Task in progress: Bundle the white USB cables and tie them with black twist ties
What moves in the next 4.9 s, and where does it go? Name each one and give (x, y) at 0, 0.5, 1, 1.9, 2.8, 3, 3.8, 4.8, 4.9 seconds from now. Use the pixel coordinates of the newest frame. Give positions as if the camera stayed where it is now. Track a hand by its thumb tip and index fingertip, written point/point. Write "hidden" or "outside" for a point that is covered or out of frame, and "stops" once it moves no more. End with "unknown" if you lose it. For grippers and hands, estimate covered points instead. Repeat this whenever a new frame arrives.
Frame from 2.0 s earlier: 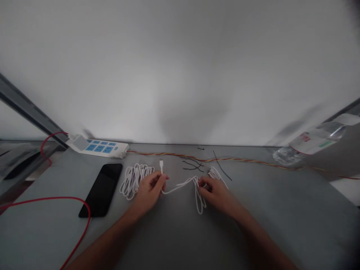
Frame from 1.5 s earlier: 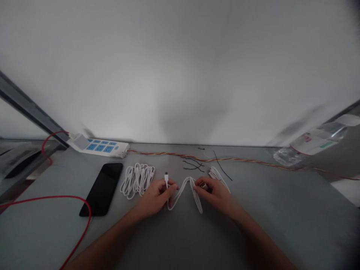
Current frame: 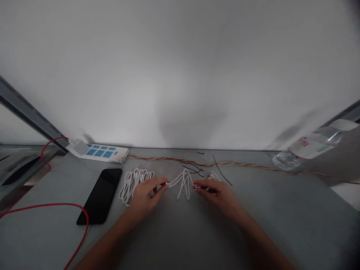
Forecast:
left hand: (166, 186)/(169, 183) (170, 192)/(175, 188) (172, 194)/(177, 191) (173, 194)/(177, 191) (173, 194)/(175, 191) (173, 194)/(176, 191) (164, 183)/(164, 176) (171, 190)/(171, 193) (171, 186)/(170, 189)
right hand: (196, 188)/(190, 184) (194, 193)/(188, 190) (194, 193)/(188, 190) (195, 193)/(188, 190) (196, 193)/(189, 190) (195, 193)/(188, 190) (202, 181)/(194, 176) (196, 194)/(201, 192) (197, 189)/(203, 187)

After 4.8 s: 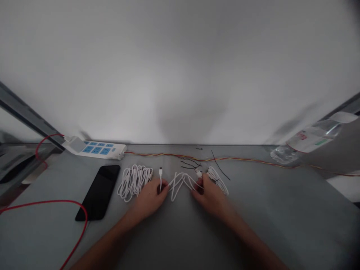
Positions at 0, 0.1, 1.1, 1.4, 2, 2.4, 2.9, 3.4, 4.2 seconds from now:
white USB cable: (180, 182) (182, 177) (184, 181) (184, 174) (185, 175) (185, 178) (184, 182) (184, 179) (180, 173)
left hand: (169, 185)/(170, 188) (169, 182)/(169, 184) (182, 194)/(185, 194) (175, 185)/(174, 181) (173, 182)/(173, 184) (173, 184)/(170, 183) (171, 179)/(177, 182) (177, 185)/(178, 182) (172, 179)/(170, 178)
right hand: (194, 189)/(199, 187) (195, 184)/(201, 182) (186, 183)/(198, 183) (189, 180)/(203, 180) (191, 180)/(204, 181) (189, 182)/(201, 182) (188, 181)/(201, 183) (188, 181)/(202, 183) (190, 178)/(205, 179)

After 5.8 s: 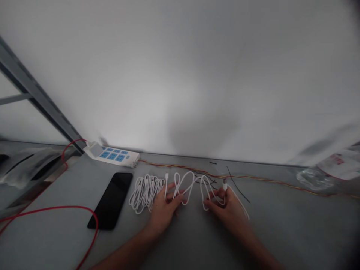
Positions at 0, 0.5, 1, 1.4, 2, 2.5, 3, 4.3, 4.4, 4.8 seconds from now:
white USB cable: (193, 187) (191, 187) (193, 187) (193, 187) (195, 185) (196, 187) (195, 186) (195, 187) (194, 186) (193, 200)
left hand: (184, 194)/(177, 186) (181, 191)/(177, 191) (182, 192)/(177, 192) (182, 191)/(177, 191) (179, 189)/(172, 188) (180, 190)/(172, 188) (180, 190)/(172, 189) (180, 191)/(173, 189) (180, 191)/(174, 190) (189, 206)/(190, 196)
right hand: (205, 198)/(220, 198) (205, 198)/(219, 199) (207, 197)/(221, 198) (207, 196)/(220, 197) (210, 193)/(225, 195) (209, 195)/(224, 197) (209, 195)/(225, 196) (207, 197)/(223, 196) (206, 197)/(220, 196) (203, 202)/(209, 204)

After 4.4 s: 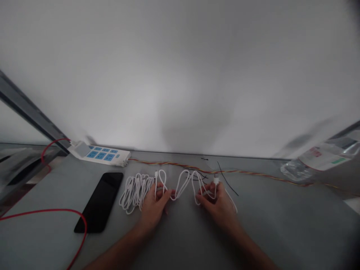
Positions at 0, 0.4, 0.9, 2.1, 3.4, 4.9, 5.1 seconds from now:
white USB cable: (186, 183) (184, 196) (184, 196) (189, 204) (182, 195) (182, 197) (186, 200)
black twist tie: hidden (197, 180) (197, 180) (197, 180) (197, 179) (177, 199) (181, 205)
left hand: (171, 188)/(165, 188) (180, 203)/(182, 193) (177, 197)/(179, 185) (185, 218)/(190, 195) (178, 201)/(183, 190) (180, 198)/(190, 198) (183, 205)/(190, 201)
right hand: (197, 193)/(211, 191) (193, 198)/(200, 200) (191, 198)/(189, 198) (185, 208)/(184, 195) (206, 184)/(205, 187) (187, 206)/(180, 210) (182, 208)/(184, 218)

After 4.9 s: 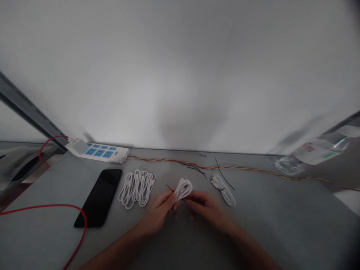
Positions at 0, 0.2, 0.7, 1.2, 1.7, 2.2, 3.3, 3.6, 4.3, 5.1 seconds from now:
white USB cable: (181, 191) (186, 195) (189, 192) (190, 193) (189, 197) (191, 219) (200, 191) (213, 191) (215, 185) (215, 185)
white USB cable: (147, 190) (147, 190) (147, 190) (147, 190) (147, 190) (147, 190) (151, 176) (160, 180) (177, 196) (180, 193)
black twist tie: (175, 193) (179, 199) (182, 199) (185, 199) (189, 198) hidden (200, 190) (214, 189) (218, 190) (218, 190)
left hand: (178, 192)/(188, 192) (181, 199)/(188, 195) (177, 201)/(185, 185) (180, 204)/(184, 183) (178, 212)/(192, 191) (186, 215)/(193, 202) (166, 190)/(166, 182) (170, 198)/(173, 188) (174, 196)/(176, 189) (170, 191)/(168, 181)
right hand: (185, 200)/(179, 204) (180, 202)/(182, 211) (183, 195)/(179, 209) (181, 200)/(181, 207) (187, 198)/(187, 207) (187, 207)/(192, 215) (202, 186)/(200, 190) (215, 180)/(215, 179) (186, 197)/(182, 191) (198, 182)/(194, 176)

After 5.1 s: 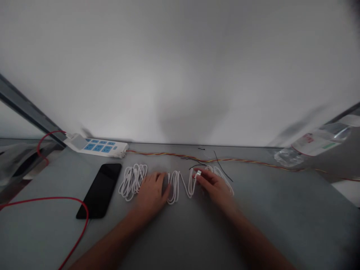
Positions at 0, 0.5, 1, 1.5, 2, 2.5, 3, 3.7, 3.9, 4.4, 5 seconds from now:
white USB cable: (179, 185) (180, 188) (180, 190) (181, 193) (182, 188) (177, 189) (177, 181) (180, 174) stops
left hand: (169, 183)/(167, 174) (171, 186)/(170, 180) (172, 187)/(172, 180) (170, 187)/(169, 183) (166, 177)/(165, 173) (149, 165)/(153, 165) (148, 162)/(153, 164) (162, 177)/(166, 172) (167, 182)/(171, 178) (169, 184)/(174, 182) (170, 186)/(175, 182)
right hand: (196, 174)/(193, 169) (191, 180)/(191, 177) (191, 184)/(193, 173) (192, 186)/(193, 185) (192, 190)/(189, 187) (195, 190)/(190, 184) (219, 164)/(215, 165) (200, 180)/(195, 177) (198, 182)/(193, 180) (197, 185)/(191, 183) (196, 185)/(191, 184)

